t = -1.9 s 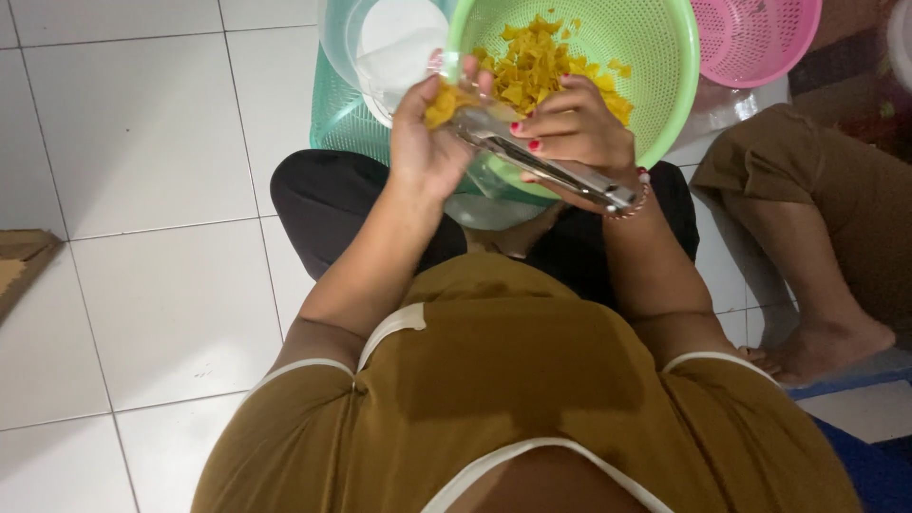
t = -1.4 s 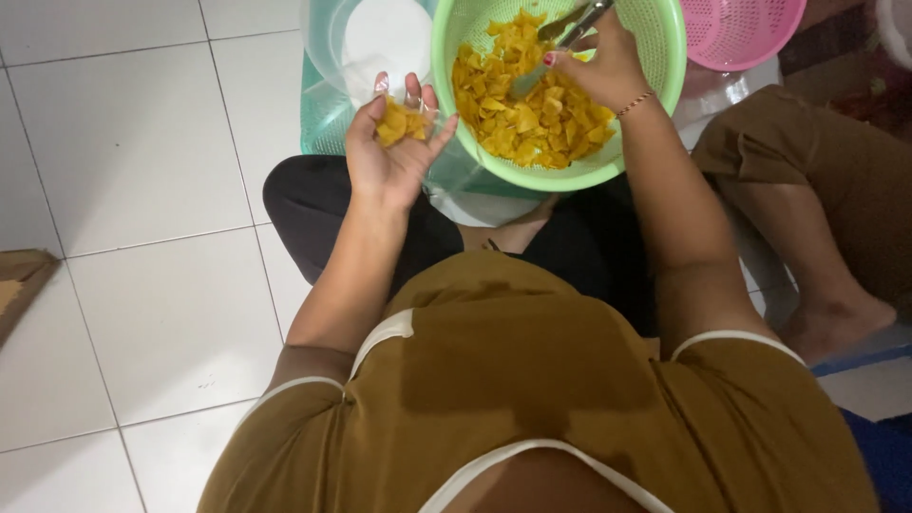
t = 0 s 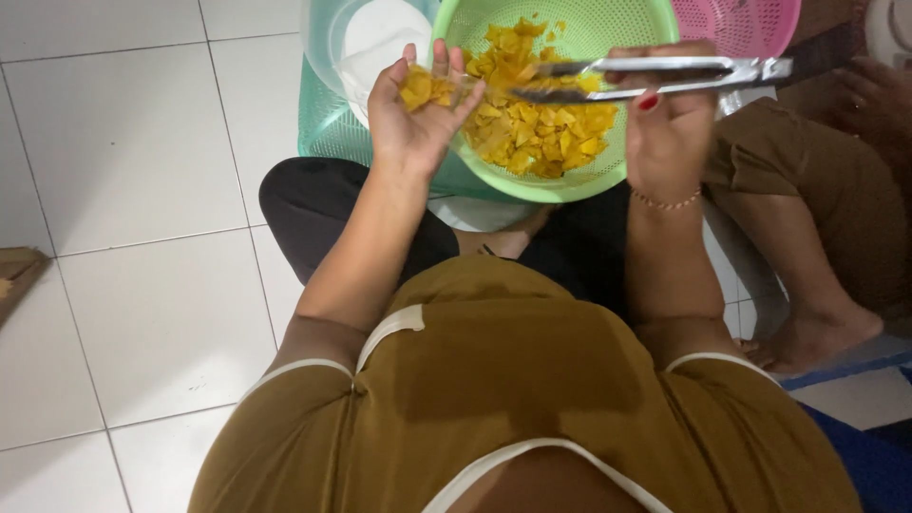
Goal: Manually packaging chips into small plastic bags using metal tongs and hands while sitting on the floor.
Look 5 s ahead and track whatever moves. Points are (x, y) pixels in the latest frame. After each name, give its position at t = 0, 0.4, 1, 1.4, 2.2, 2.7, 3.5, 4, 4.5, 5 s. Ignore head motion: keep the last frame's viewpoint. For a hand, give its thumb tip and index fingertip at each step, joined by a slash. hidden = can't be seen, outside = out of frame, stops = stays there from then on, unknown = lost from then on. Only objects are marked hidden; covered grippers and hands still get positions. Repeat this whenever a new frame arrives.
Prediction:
metal tongs: (648, 77) (582, 135) (565, 139) (530, 136) (575, 149) (566, 151) (654, 76) (563, 94) (593, 80) (611, 72)
small clear plastic bag of chips: (432, 91) (433, 90) (431, 88) (430, 87) (407, 83) (438, 90) (417, 103) (418, 116) (422, 121) (423, 129)
left hand: (404, 65)/(409, 47) (400, 63)/(408, 45) (408, 67)/(415, 46) (427, 73)/(435, 48) (395, 66)/(398, 48) (425, 76)/(432, 56) (402, 87)/(384, 52) (404, 103)/(387, 72) (408, 106)/(390, 76) (414, 115)/(392, 79)
right hand: (632, 89)/(650, 51) (544, 153)/(580, 109) (525, 152)/(556, 119) (497, 149)/(526, 117) (542, 178)/(578, 133) (532, 160)/(557, 136) (623, 92)/(670, 55) (538, 118)/(571, 88) (573, 93)/(598, 73) (589, 84)/(627, 56)

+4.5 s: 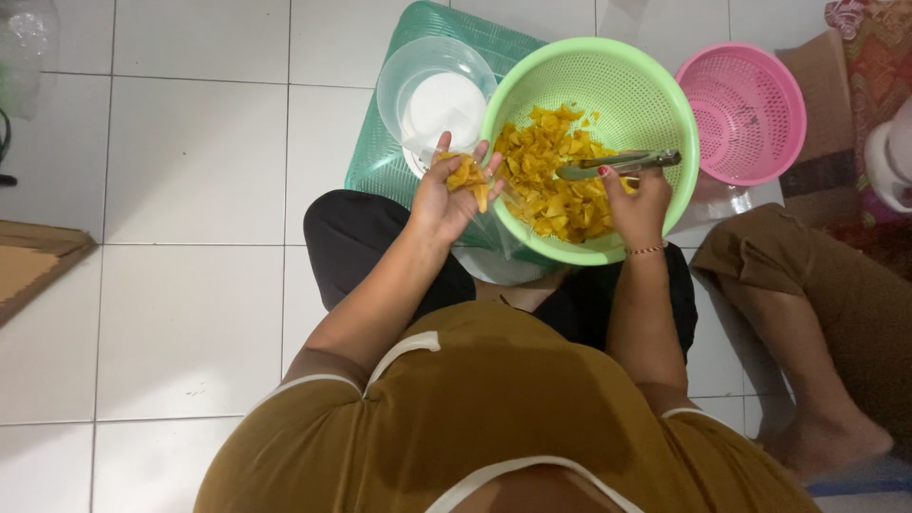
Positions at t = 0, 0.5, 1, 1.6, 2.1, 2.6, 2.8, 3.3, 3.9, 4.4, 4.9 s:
metal tongs: (620, 164) (636, 160) (631, 167) (611, 170) (626, 162) (624, 163) (643, 162) (764, 173) (709, 196) (692, 207) (700, 181)
small clear plastic bag of chips: (466, 175) (466, 182) (478, 176) (452, 162) (454, 168) (461, 172) (463, 169) (521, 107) (559, 110) (561, 123) (604, 137)
left hand: (457, 161)/(444, 135) (461, 169)/(446, 138) (469, 161)/(458, 130) (443, 149)/(432, 117) (445, 155)/(435, 124) (451, 159)/(443, 128) (456, 157)/(446, 126) (501, 84)/(490, 57) (535, 84)/(544, 78) (544, 93)/(532, 66) (585, 103)/(589, 84)
right hand: (601, 172)/(624, 159) (616, 166)/(651, 149) (612, 175)/(646, 155) (592, 176)/(607, 167) (606, 168)/(630, 153) (605, 167)/(623, 157) (625, 169)/(645, 155) (756, 181)/(783, 163) (689, 205)/(733, 185) (667, 209)/(719, 193) (666, 193)/(716, 152)

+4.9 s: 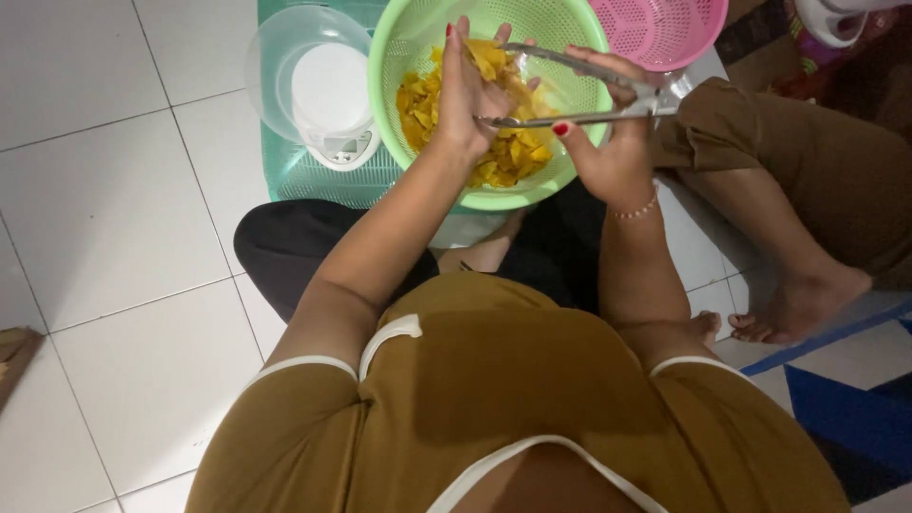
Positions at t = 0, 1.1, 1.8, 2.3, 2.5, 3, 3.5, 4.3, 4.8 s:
metal tongs: (584, 91) (569, 100) (555, 85) (565, 79) (613, 63) (538, 115) (490, 138) (546, 144) (542, 150)
small clear plastic bag of chips: (493, 67) (393, 46) (365, 108) (370, 108) (374, 99) (395, 94) (394, 86) (403, 87) (405, 92)
left hand: (453, 38)/(463, 12) (331, 25)/outside (313, 96)/(305, 69) (319, 94)/(310, 67) (327, 88)/(318, 66) (344, 81)/(345, 58) (382, 90)/(400, 66) (393, 92)/(404, 72) (403, 98)/(402, 71)
right hand: (554, 116)/(590, 54) (547, 123)/(562, 83) (541, 98)/(564, 72) (551, 91)/(566, 71) (604, 76)/(607, 75) (531, 137)/(556, 100) (466, 147)/(490, 124) (518, 155)/(548, 128) (516, 160)/(544, 136)

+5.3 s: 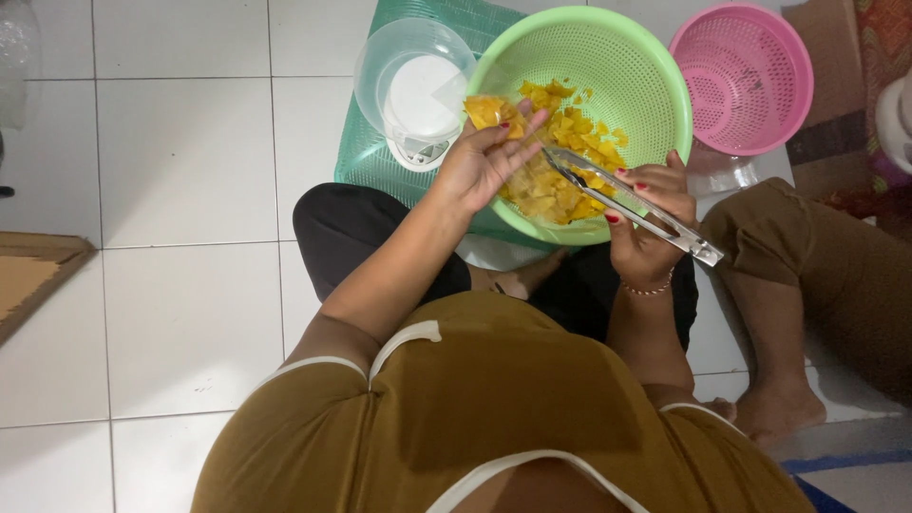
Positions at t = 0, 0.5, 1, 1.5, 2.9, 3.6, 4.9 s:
metal tongs: (631, 204) (629, 205) (633, 211) (629, 211) (591, 167) (595, 165) (636, 187)
small clear plastic bag of chips: (499, 120) (497, 117) (498, 118) (497, 117) (469, 112) (465, 118) (441, 102)
left hand: (504, 132)/(498, 97) (506, 131)/(504, 97) (512, 132)/(508, 102) (504, 127)/(499, 117) (472, 113)/(474, 98) (468, 121)/(476, 102) (413, 89)/(429, 77)
right hand: (604, 209)/(635, 192) (602, 210)/(633, 194) (604, 214)/(636, 198) (600, 216)/(633, 200) (570, 191)/(614, 143) (572, 178)/(591, 164) (636, 205)/(663, 171)

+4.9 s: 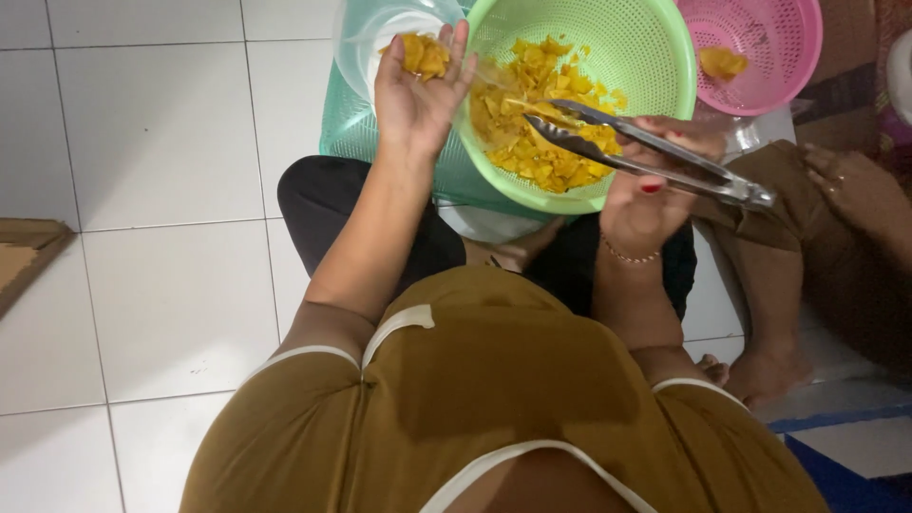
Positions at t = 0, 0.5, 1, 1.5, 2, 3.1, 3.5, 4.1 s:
metal tongs: (648, 154) (600, 140) (600, 139) (611, 161) (601, 172) (617, 184) (663, 168) (662, 146)
small clear plastic bag of chips: (430, 58) (433, 57) (438, 61) (444, 63) (477, 75) (512, 101) (448, 48) (424, 65)
left hand: (398, 44)/(416, 29) (398, 41)/(426, 26) (407, 43)/(428, 31) (403, 42)/(431, 28) (443, 65)/(463, 45) (473, 88)/(497, 68) (401, 44)/(420, 28) (386, 62)/(404, 52)
right hand: (647, 174)/(679, 136) (595, 167)/(622, 132) (593, 164)/(621, 131) (588, 176)/(625, 156) (569, 193)/(614, 161) (589, 191)/(615, 173) (636, 191)/(681, 148) (650, 163)/(685, 127)

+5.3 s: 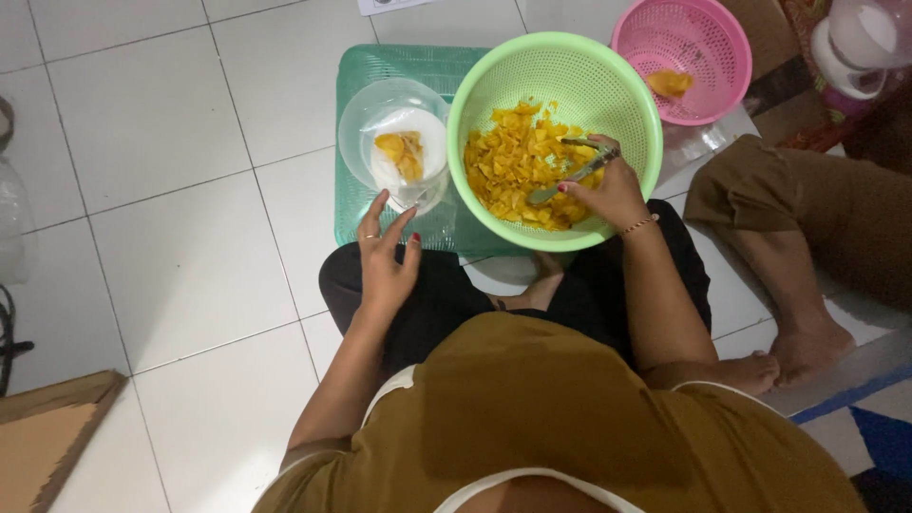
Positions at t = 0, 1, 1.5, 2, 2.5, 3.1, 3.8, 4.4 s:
metal tongs: (579, 168) (591, 179) (586, 175) (563, 175) (548, 184) (572, 160) (541, 165) (465, 210)
left hand: (415, 237)/(417, 208) (434, 248)/(434, 226) (420, 233)/(420, 212) (413, 225)/(407, 211) (418, 230)/(411, 214) (407, 227)/(398, 200) (403, 210)/(403, 184) (407, 201)/(401, 168)
right hand: (561, 187)/(591, 137) (566, 202)/(597, 146) (559, 190)/(582, 167) (536, 192)/(559, 158) (534, 208)/(553, 146) (553, 172)/(559, 154) (524, 174)/(533, 147) (447, 220)/(457, 193)

